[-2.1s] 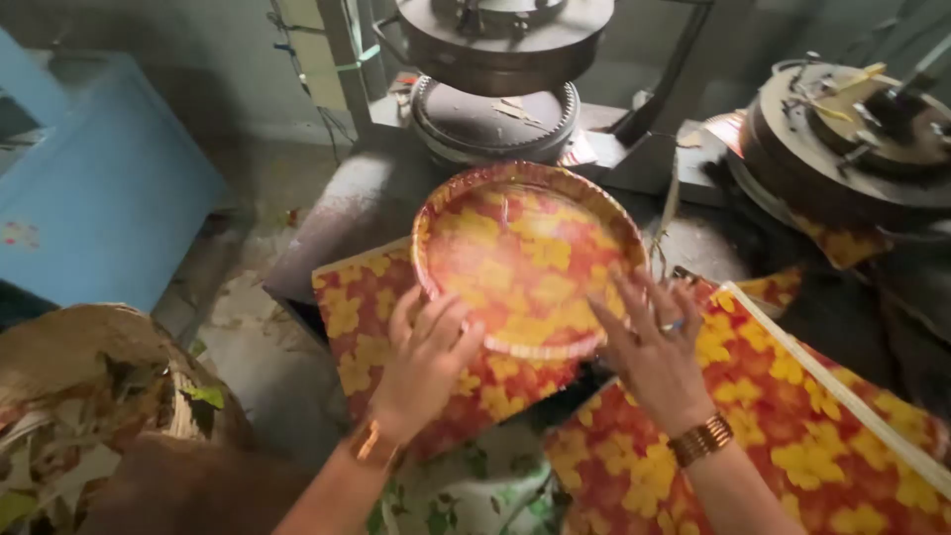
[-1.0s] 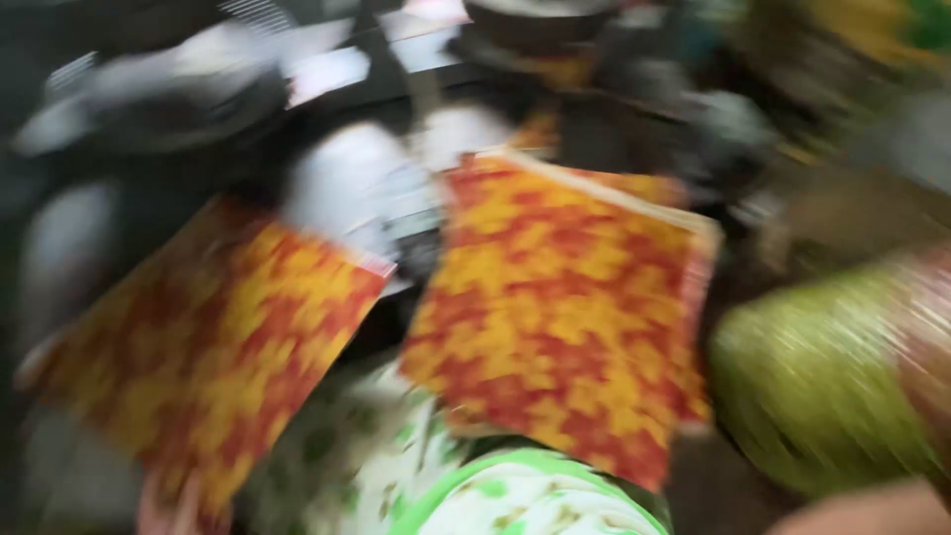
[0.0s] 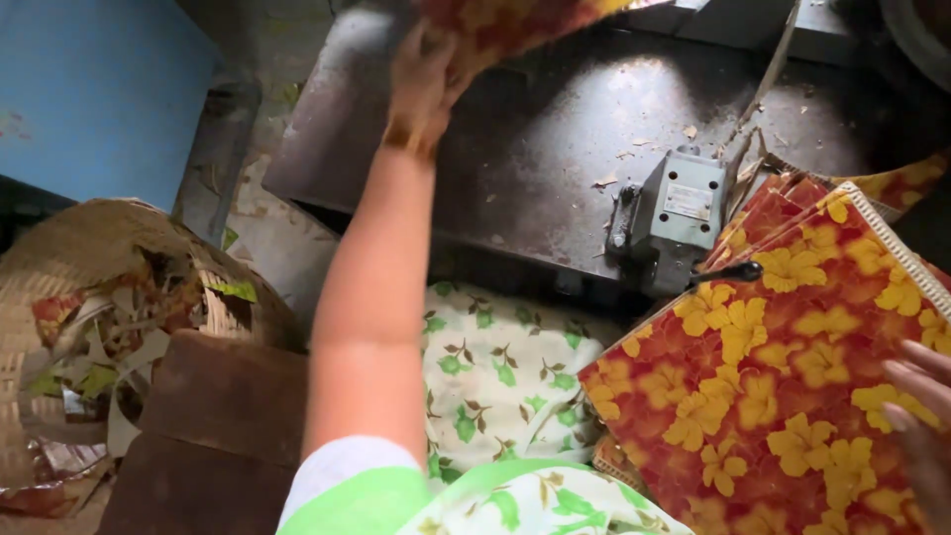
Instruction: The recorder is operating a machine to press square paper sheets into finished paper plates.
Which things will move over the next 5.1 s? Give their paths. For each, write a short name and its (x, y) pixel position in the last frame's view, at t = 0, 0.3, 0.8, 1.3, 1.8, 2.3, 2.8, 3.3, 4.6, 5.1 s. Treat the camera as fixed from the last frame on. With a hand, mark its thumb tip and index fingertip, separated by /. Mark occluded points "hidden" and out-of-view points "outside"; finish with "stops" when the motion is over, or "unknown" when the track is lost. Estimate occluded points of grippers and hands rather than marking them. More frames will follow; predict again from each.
red floral paper sheet / plate: (513, 18) (543, 16) (523, 11) outside (506, 11) stops
black-knobbed press lever: (746, 272) (746, 272) (703, 309) (707, 313) (699, 322) (678, 338) (672, 337) (669, 332) (685, 272) (685, 272)
left hand: (449, 37)/(437, 14) (497, 5)/(493, 2) (505, 8)/(508, 8) outside/(506, 2) (472, 206)/(473, 201) (489, 272)/(490, 266) (480, 280)/(482, 272) (480, 271)/(481, 264) (533, 201)/(520, 195) (539, 202)/(526, 195)
right hand: (891, 403)/(896, 371) (836, 278)/(849, 213) (666, 327)/(661, 339) (673, 318)/(663, 328) (665, 316)/(658, 332) (655, 320)/(647, 339) (647, 323)/(638, 340) (644, 324)/(634, 340) outside outside

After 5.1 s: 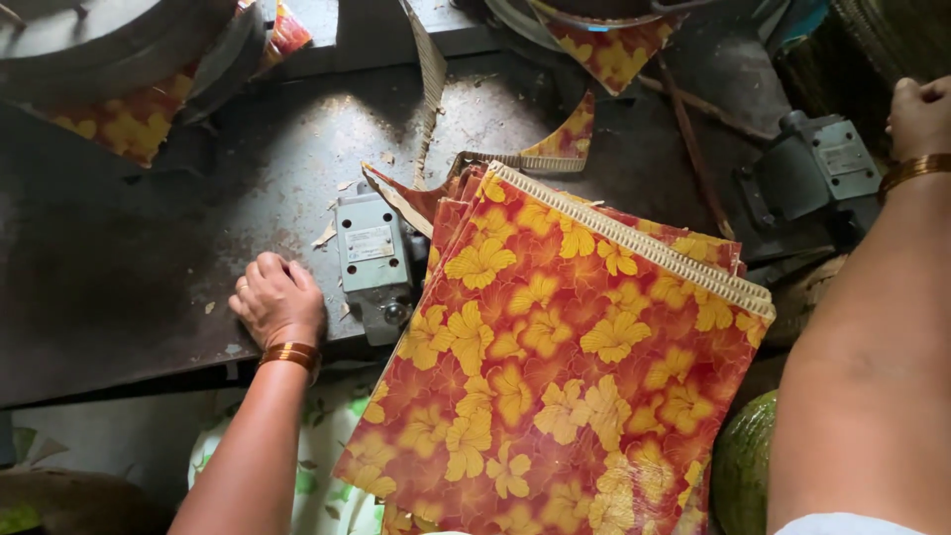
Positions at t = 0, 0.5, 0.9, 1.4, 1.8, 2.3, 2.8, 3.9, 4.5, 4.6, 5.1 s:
red floral paper sheet / plate: (612, 48) (612, 48) (612, 48) (612, 48) (612, 48) (612, 48) (612, 48) outside (563, 83) (674, 113) outside
curved floral paper offcut: hidden hidden hidden hidden hidden (606, 43) (417, 150) (399, 116) stops
left hand: (297, 263)/(280, 262) (301, 260)/(285, 261) (299, 261)/(283, 262) (295, 263)/(278, 264) (289, 259)/(271, 259) (302, 252)/(285, 253) (307, 249)/(288, 248) (305, 245)/(289, 243) (301, 236)/(286, 237) (301, 230)/(290, 241) (280, 293)/(287, 300)
right hand: (908, 88)/(898, 104) (913, 87)/(901, 109) (914, 77)/(913, 93) (898, 89)/(885, 109) (904, 105)/(911, 111) (584, 138)/(587, 62) (405, 196)/(385, 155) (449, 53)/(464, 4) (557, 198)/(527, 178) (629, 308)/(612, 252) outside

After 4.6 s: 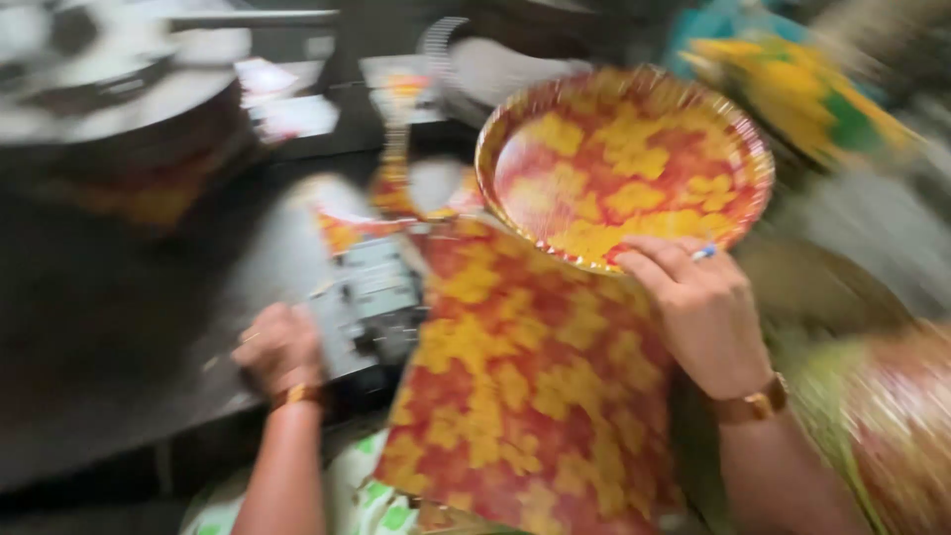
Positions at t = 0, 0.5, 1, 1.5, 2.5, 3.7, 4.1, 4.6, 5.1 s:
red floral paper sheet / plate: (624, 171) outside hidden hidden hidden hidden hidden hidden hidden
red floral paper sheet: (535, 386) (535, 386) (562, 401) (595, 388) (819, 212) (513, 124) (526, 93) stops
left hand: (299, 309)/(288, 322) (258, 389)/(263, 396) (414, 484)/(401, 481) (478, 499)/(487, 464) (395, 472)/(378, 444) (340, 394)/(266, 329) (346, 401)/(273, 329) (338, 397)/(271, 324) (337, 396)/(272, 322)
right hand: (642, 299)/(624, 256) outside (873, 473)/(870, 445) outside/(528, 462) (798, 413)/(792, 405) (566, 183)/(560, 184) (537, 134)/(535, 136) (543, 130)/(541, 134) (547, 135)/(544, 138)

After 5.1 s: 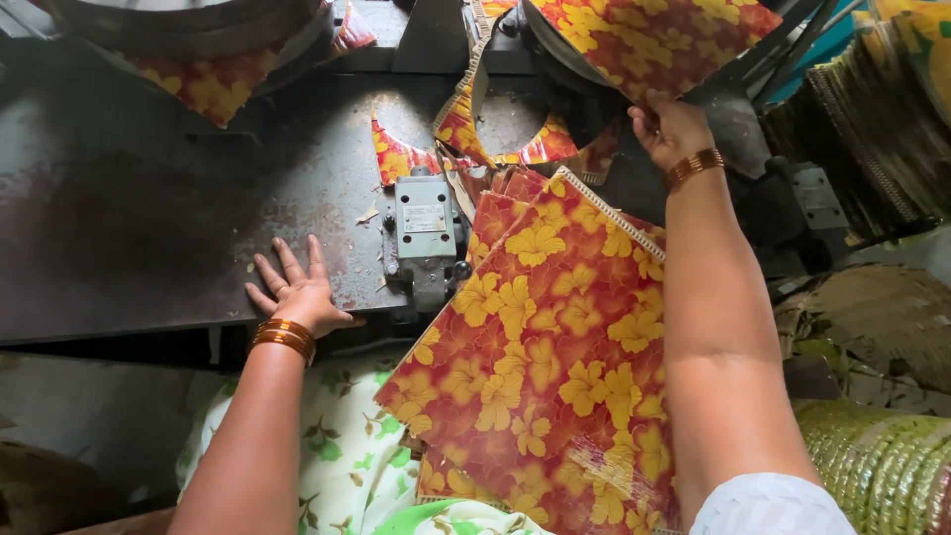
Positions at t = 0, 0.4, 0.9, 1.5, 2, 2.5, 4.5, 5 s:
red floral paper sheet: (654, 33) (627, 56) stops
black-knobbed press lever: (462, 270) (462, 270) (462, 270) (462, 270) (462, 270) (462, 270) (462, 270) (443, 144)
black-knobbed press lever: hidden hidden (913, 245) (899, 259) (901, 259) (903, 260) hidden hidden
left hand: (359, 324)/(309, 235) (362, 326)/(306, 235) (368, 325)/(312, 235) (367, 316)/(314, 228) (369, 315)/(315, 228) (370, 314)/(317, 228) (364, 319)/(303, 234) (270, 142)/(257, 151)
right hand: (654, 90)/(648, 93) (666, 86)/(659, 102) (900, 235)/(906, 254) (902, 225)/(906, 260) (907, 229)/(908, 264) (909, 231)/(911, 267) (568, 184)/(560, 141) (398, 126)/(419, 140)

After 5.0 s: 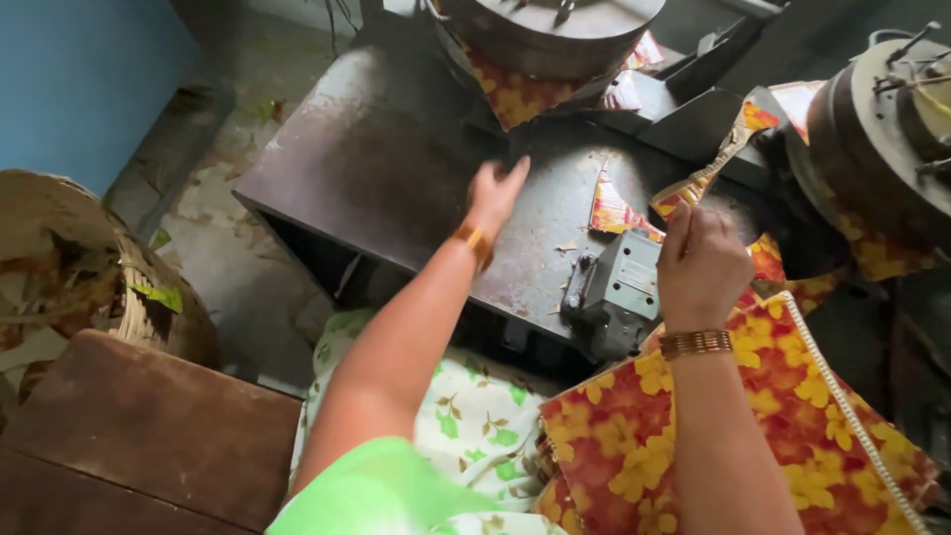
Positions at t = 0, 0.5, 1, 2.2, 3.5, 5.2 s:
red floral paper sheet / plate: (523, 92) (523, 92) (523, 92) (527, 52) (442, 315) hidden
red floral paper sheet: (773, 438) (773, 438) (773, 438) (773, 438) (773, 438) outside
black-knobbed press lever: (692, 233) (700, 237) (698, 236) (690, 240) (692, 392) (692, 392)
curved floral paper offcut: hidden (468, 152) (111, 337) hidden hidden hidden
floral paper corner offcut: hidden hidden hidden (460, 87) (354, 309) hidden
left hand: (525, 166)/(504, 166) (449, 168)/(452, 166) (38, 361)/(46, 360) (452, 98)/(455, 94) (367, 322)/(346, 299) (565, 447)/(564, 431)
right hand: (681, 207)/(686, 224) (687, 213)/(691, 238) (693, 228)/(695, 251) (680, 217)/(681, 243) (481, 373)/(485, 366) outside

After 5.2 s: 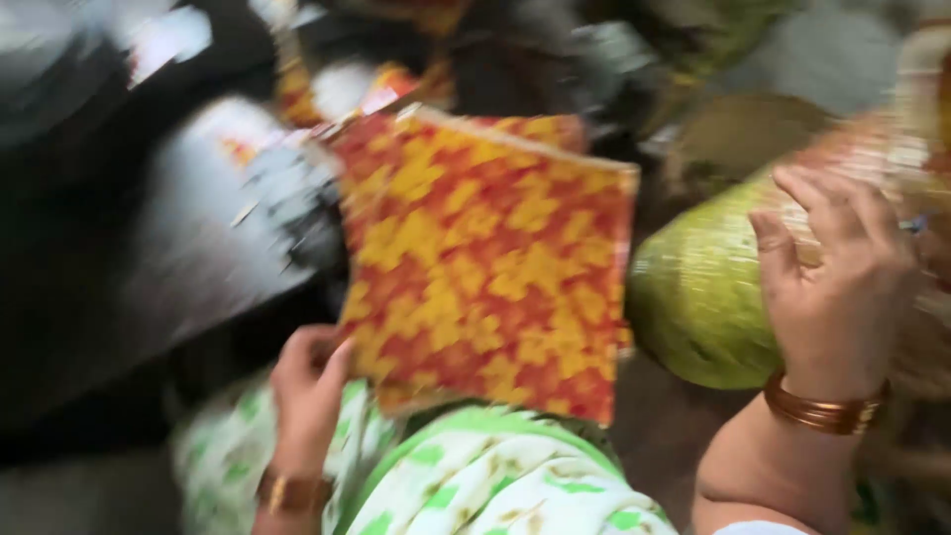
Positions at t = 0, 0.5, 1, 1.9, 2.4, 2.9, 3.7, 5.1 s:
red floral paper sheet: (490, 267) (469, 241) (65, 221) (62, 141) (53, 141) (29, 140) outside outside
black-knobbed press lever: (303, 225) (303, 225) (303, 225) (365, 255) (375, 261) (380, 262) (371, 268) (346, 254)
left hand: (348, 345)/(341, 336) (304, 345)/(304, 331) outside (56, 168)/(57, 167) (63, 166)/(65, 166) (60, 160)/(79, 169) (209, 279)/(208, 286) (214, 271)/(207, 278)
right hand: (753, 223)/(784, 188) (590, 229)/(596, 203) (537, 220)/(522, 202) (344, 267)/(340, 277) (341, 270)/(338, 282) (337, 269)/(334, 282) (319, 274)/(314, 287) outside

